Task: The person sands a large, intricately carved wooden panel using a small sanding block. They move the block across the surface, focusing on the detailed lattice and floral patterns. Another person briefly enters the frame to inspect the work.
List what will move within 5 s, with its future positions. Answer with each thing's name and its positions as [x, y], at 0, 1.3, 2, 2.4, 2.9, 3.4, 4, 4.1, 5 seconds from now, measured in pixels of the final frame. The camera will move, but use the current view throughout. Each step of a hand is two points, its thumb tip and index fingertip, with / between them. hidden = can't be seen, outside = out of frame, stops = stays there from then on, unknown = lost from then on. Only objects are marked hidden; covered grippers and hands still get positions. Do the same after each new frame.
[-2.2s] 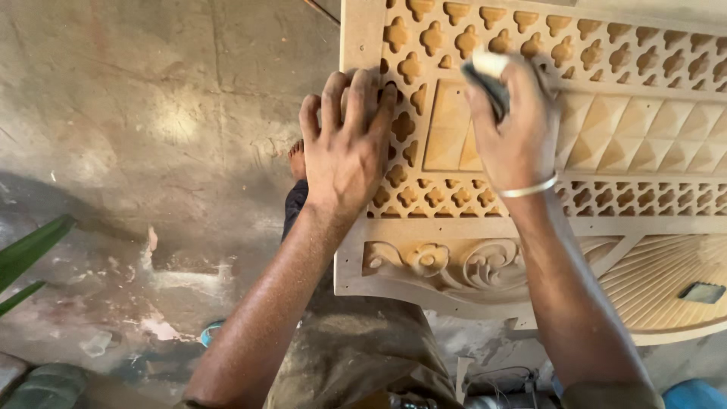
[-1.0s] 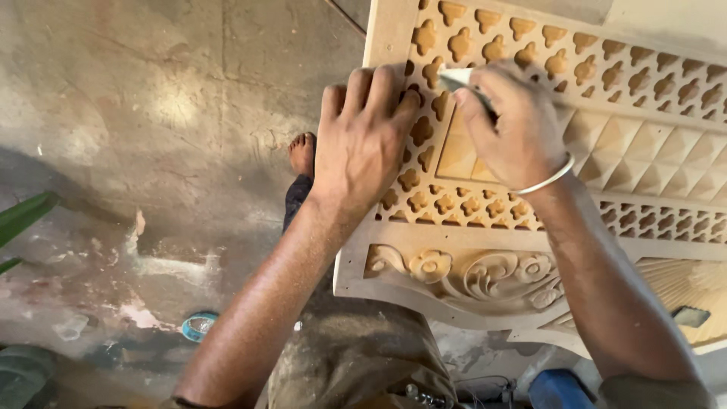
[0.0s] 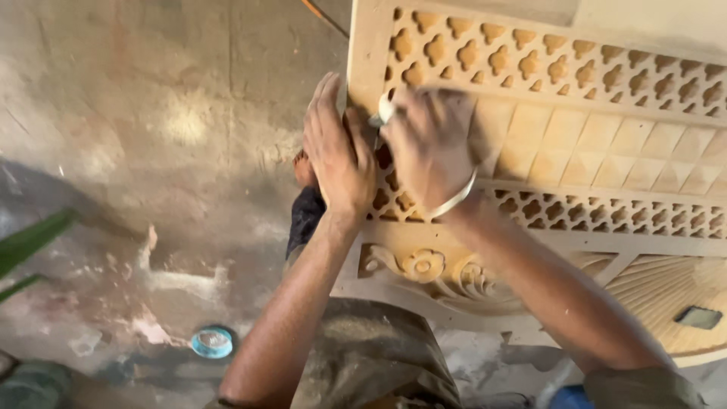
small dark folded sandpaper block: [377, 120] [541, 71] [569, 40] [524, 40] [573, 40] [503, 77] [555, 92] [525, 105] [654, 97]
left hand: [350, 109]/[331, 78] [448, 106]/[442, 58] [446, 109]/[449, 53] [444, 113]/[452, 54] [442, 117]/[446, 60] [471, 135]/[467, 70] [487, 135]/[478, 70] [485, 130]/[482, 73] [476, 122]/[484, 70]
right hand: [393, 115]/[405, 110] [529, 81]/[533, 81] [553, 42]/[549, 39] [546, 44]/[545, 44] [562, 51]/[563, 54] [515, 68]/[518, 69] [548, 95]/[554, 80] [519, 116]/[527, 103] [641, 97]/[645, 90]

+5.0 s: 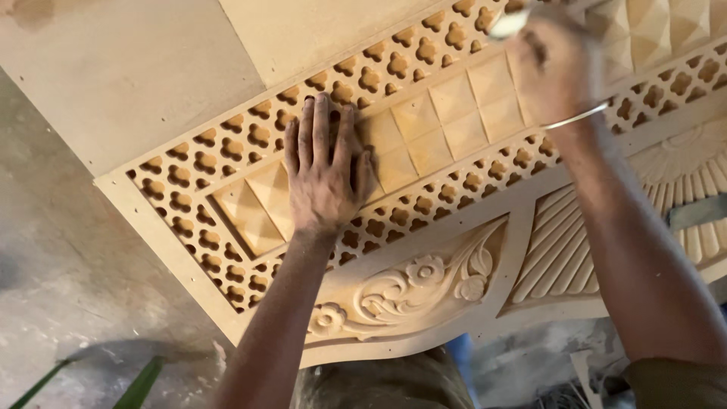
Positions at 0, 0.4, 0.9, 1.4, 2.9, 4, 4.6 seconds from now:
small dark folded sandpaper block: [523, 39] [495, 30] [462, 68] [453, 60] hidden hidden hidden
left hand: [363, 148]/[343, 102] [360, 151]/[343, 102] [357, 149]/[338, 103] [352, 146]/[333, 100] [349, 152]/[330, 111] stops
right hand: [512, 44]/[508, 37] [496, 48]/[493, 34] [456, 69]/[455, 53] [455, 53]/[457, 49] [393, 34]/[392, 43] [358, 48]/[350, 54] [336, 57]/[334, 62]

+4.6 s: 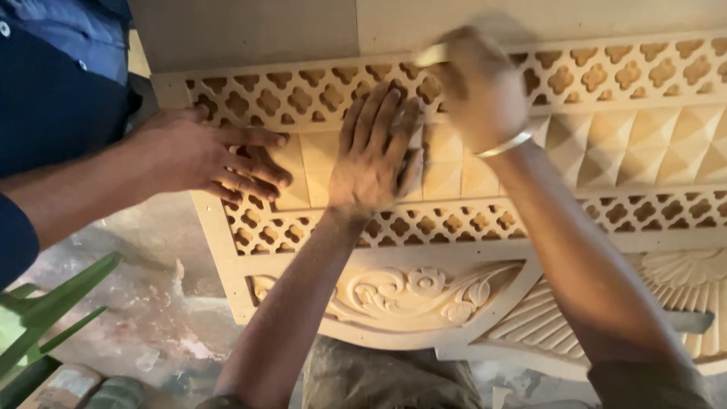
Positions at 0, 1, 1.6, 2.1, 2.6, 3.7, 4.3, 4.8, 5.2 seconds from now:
left hand: [417, 150]/[410, 101] [413, 145]/[401, 100] [414, 151]/[402, 105] [399, 122]/[374, 81] [391, 111]/[372, 75] [386, 119]/[368, 78] [387, 122]/[382, 78] stops
right hand: [439, 50]/[435, 54] [422, 57]/[419, 61] [417, 68]/[421, 64] [402, 78]/[414, 74] [400, 65]/[406, 62] [421, 94]/[431, 96] [440, 76]/[445, 85] [472, 100]/[473, 102] [438, 99]/[440, 91]

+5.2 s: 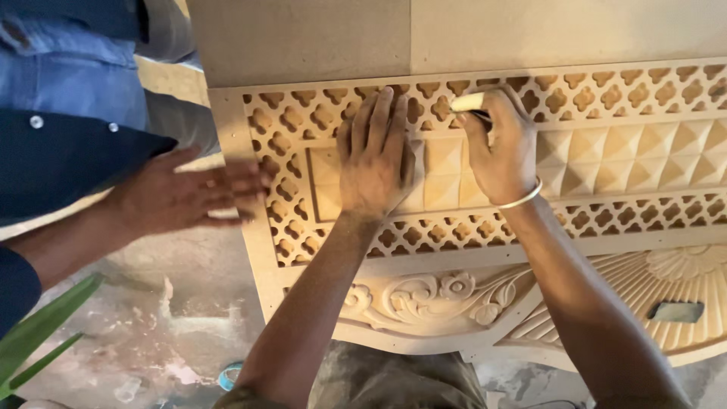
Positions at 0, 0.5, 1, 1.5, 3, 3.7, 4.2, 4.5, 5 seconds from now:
small dark folded sandpaper block: [475, 114] hidden hidden hidden [460, 114] [443, 115] [446, 120] [433, 119] [443, 100]
left hand: [407, 136]/[400, 97] [423, 148]/[398, 101] [413, 157]/[397, 125] [399, 157]/[385, 135] [415, 151]/[403, 101] [415, 146]/[402, 96] [413, 147]/[401, 98] [413, 148]/[400, 98] [411, 148]/[395, 99]
right hand: [454, 118]/[456, 111] [435, 135]/[440, 124] [433, 139]/[430, 124] [420, 135]/[417, 120] [458, 123]/[472, 111] [445, 111]/[449, 111] [448, 115]/[454, 103] [436, 111]/[440, 106] [452, 103]/[452, 104]

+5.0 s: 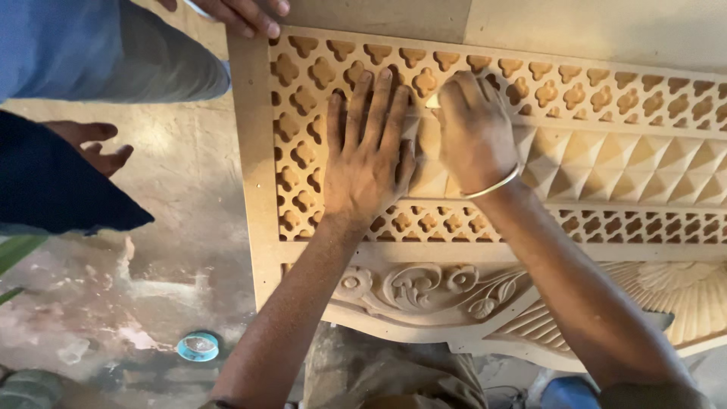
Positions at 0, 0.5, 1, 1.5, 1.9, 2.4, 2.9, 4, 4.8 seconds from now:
small dark folded sandpaper block: [449, 98] [463, 77] [437, 97] [408, 81] [402, 77] [383, 72] [408, 201] [413, 196] [414, 191]
left hand: [409, 146]/[396, 92] [409, 137]/[372, 86] [399, 134]/[378, 87] [368, 132]/[337, 83] [367, 134]/[335, 83] [362, 130]/[331, 85] [414, 296]/[397, 246] [306, 222]/[316, 206] [303, 209]/[316, 188]
right hand: [454, 102]/[456, 102] [439, 78]/[449, 74] [433, 76]/[437, 70] [412, 83]/[428, 68] [411, 79]/[423, 66] [397, 82]/[409, 60] [399, 204]/[407, 194] [401, 182]/[403, 174] [406, 181]/[411, 186]

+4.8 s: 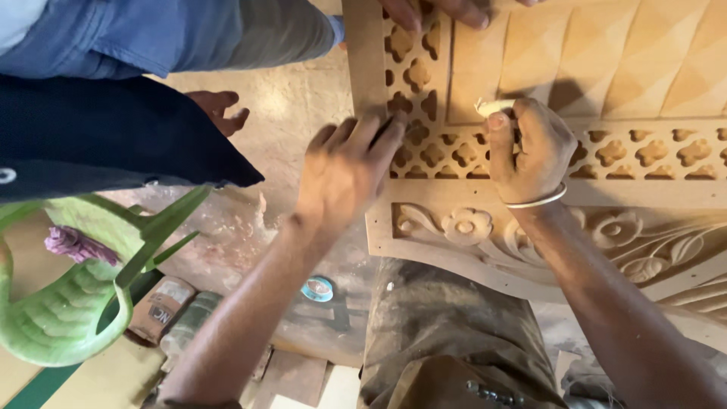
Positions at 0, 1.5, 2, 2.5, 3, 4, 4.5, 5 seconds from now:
small dark folded sandpaper block: [507, 125] [407, 170] [468, 150] [429, 98] [424, 97] [440, 84] [444, 89] [437, 82]
left hand: [381, 150]/[393, 127] [401, 180]/[413, 177] [456, 169]/[472, 163] [411, 127]/[341, 88] [408, 117]/[360, 92] [386, 124]/[332, 95] unknown
right hand: [495, 112]/[504, 119] [471, 137]/[476, 142] [468, 159]/[480, 135] [424, 118]/[440, 113] [434, 103]/[435, 105] [423, 97]/[436, 88] [443, 103]/[449, 80] [452, 91]/[462, 83]

